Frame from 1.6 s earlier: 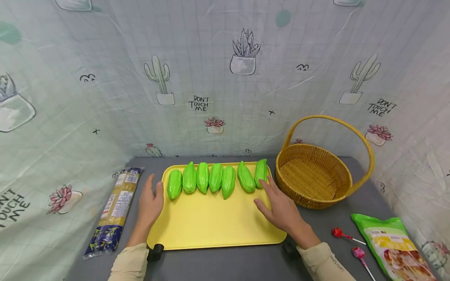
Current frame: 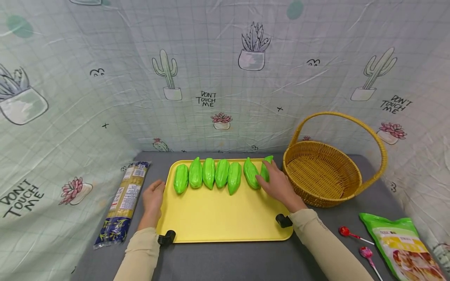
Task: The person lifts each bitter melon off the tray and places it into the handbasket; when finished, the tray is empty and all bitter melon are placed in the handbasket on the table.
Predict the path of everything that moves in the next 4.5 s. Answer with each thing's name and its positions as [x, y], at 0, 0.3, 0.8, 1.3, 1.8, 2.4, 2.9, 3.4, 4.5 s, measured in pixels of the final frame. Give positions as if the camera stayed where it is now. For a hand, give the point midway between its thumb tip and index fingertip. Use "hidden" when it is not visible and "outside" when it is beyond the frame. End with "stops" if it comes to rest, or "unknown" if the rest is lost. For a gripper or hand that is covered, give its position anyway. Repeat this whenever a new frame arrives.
green bitter melon: [266, 169] [266, 169] [265, 168] [265, 167] [265, 167] [264, 161] [274, 156] [285, 156] [316, 165]
right hand: [259, 168] [260, 166] [261, 167] [262, 167] [262, 167] [260, 164] [270, 158] [282, 157] [312, 165]

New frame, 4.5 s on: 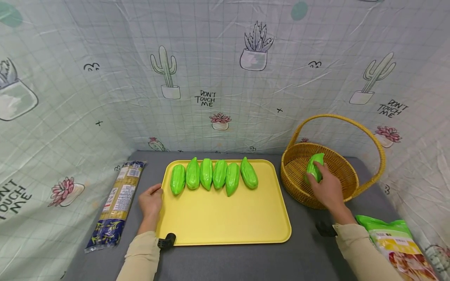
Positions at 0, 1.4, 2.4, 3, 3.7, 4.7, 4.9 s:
green bitter melon: [315, 167] [324, 177] [322, 181] stops
right hand: [311, 167] [318, 175] [317, 180] [318, 178] [309, 166] [288, 161] [284, 162]

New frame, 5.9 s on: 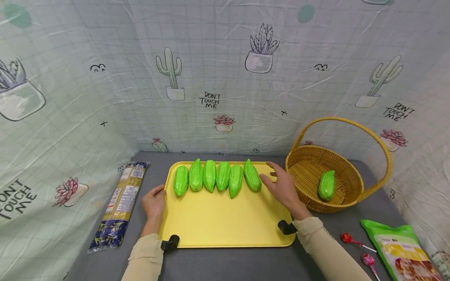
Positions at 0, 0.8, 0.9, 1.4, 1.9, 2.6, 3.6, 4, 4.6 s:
green bitter melon: [252, 176] [252, 176] [252, 176] [252, 176] [252, 174] [251, 173] [253, 170] [254, 168] [259, 165]
right hand: [262, 168] [255, 172] [254, 172] [252, 174] [249, 175] [249, 175] [251, 173] [253, 172] [259, 170]

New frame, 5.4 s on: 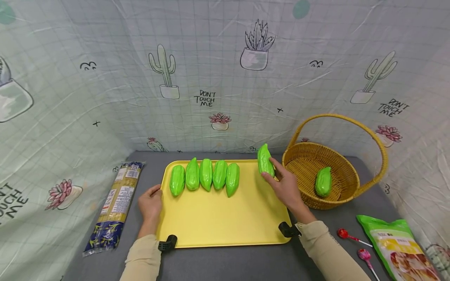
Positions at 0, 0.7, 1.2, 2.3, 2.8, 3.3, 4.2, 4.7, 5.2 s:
green bitter melon: [266, 161] [278, 161] [287, 162] [301, 161] [307, 166] [310, 171] [312, 175] stops
right hand: [265, 165] [278, 165] [288, 164] [303, 161] [308, 164] [311, 168] [313, 173] [310, 174] [308, 175]

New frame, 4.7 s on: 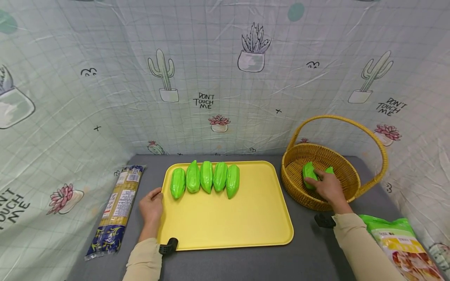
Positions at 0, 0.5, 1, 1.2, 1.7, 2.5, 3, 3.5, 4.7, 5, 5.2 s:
right hand: [310, 175] [308, 176] [308, 176] [307, 170] [297, 161] [273, 166] [260, 170] [253, 174] [238, 176] [236, 176] [234, 176]

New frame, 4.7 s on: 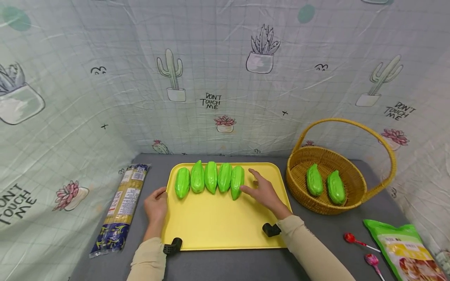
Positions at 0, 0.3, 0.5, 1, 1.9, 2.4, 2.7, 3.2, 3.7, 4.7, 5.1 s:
green bitter melon: [237, 182] [237, 182] [237, 182] [237, 182] [237, 182] [238, 182] [240, 182] [242, 179] [247, 176] [262, 172] [272, 170]
right hand: [244, 178] [241, 177] [239, 177] [235, 179] [233, 181] [234, 181] [237, 180] [239, 178] [244, 176] [260, 173] [270, 171]

